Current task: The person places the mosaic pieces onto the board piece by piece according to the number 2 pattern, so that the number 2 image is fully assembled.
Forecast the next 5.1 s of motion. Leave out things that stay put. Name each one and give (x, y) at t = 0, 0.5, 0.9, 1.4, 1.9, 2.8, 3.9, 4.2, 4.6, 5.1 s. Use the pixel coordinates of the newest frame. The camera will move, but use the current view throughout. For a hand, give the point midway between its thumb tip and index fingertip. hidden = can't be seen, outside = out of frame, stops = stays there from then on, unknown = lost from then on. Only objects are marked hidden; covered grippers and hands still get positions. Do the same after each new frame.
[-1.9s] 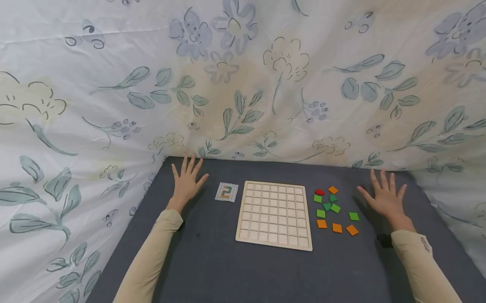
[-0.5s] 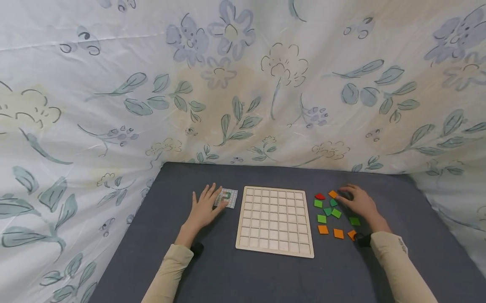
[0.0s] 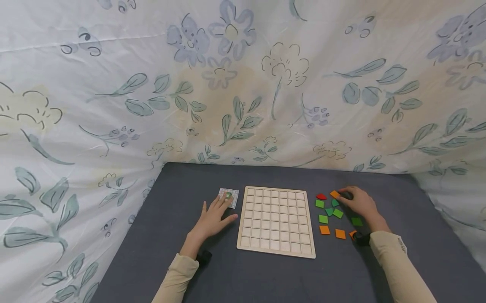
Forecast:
orange square tile: (335, 194) (335, 194) (335, 194) (336, 193) (332, 189) (314, 187) (289, 188) (284, 190) (276, 194) (270, 197)
left hand: (236, 208) (243, 218) (245, 225) (245, 228) unknown
right hand: (340, 196) (341, 197) (341, 197) (342, 195) (337, 191) (319, 189) (294, 190) (288, 192) (280, 195) (273, 199)

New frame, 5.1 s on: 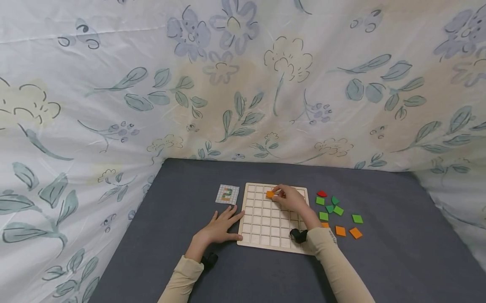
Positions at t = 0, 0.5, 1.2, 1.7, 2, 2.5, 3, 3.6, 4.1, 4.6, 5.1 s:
right hand: (274, 196) (271, 198) (272, 199) (272, 199) (275, 199) (289, 195) (303, 198) (315, 201) (324, 203) stops

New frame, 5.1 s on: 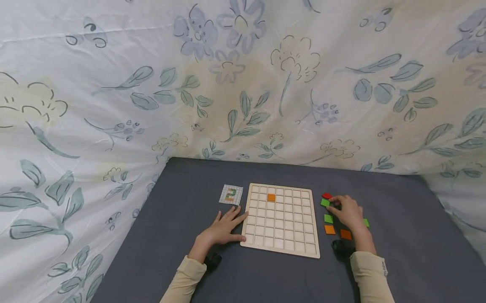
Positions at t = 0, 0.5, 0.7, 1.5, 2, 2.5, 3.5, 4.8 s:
light green square tile: (325, 203) (322, 201) (319, 200) (303, 198) (293, 198) (284, 199) (279, 199) (279, 199)
right hand: (332, 206) (329, 203) (326, 202) (309, 200) (297, 200) (289, 200) (284, 200) (291, 200)

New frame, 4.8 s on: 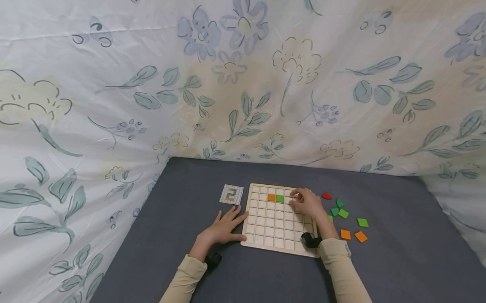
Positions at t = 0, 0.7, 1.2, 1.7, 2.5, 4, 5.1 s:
right hand: (291, 199) (304, 198) (313, 198) (321, 198) (336, 199) (345, 204) (347, 202)

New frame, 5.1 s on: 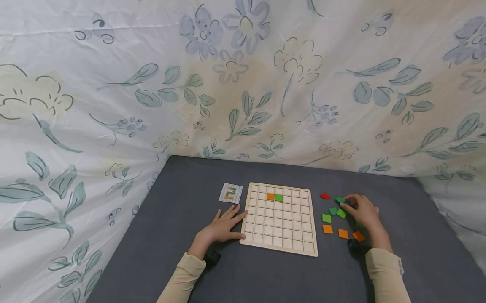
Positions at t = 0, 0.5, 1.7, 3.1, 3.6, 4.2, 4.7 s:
dark green quarter-circle tile: (339, 199) (333, 196) (311, 195) (294, 198) (292, 199) (289, 199) (288, 199)
right hand: (346, 202) (339, 200) (316, 199) (298, 202) (298, 204) (295, 203) (294, 203)

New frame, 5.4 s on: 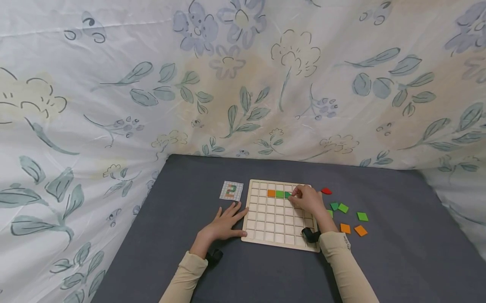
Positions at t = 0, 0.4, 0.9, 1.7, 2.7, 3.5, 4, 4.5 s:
right hand: (294, 198) (294, 198) (302, 197) (316, 201) (327, 211) (340, 209) (348, 212) (350, 213)

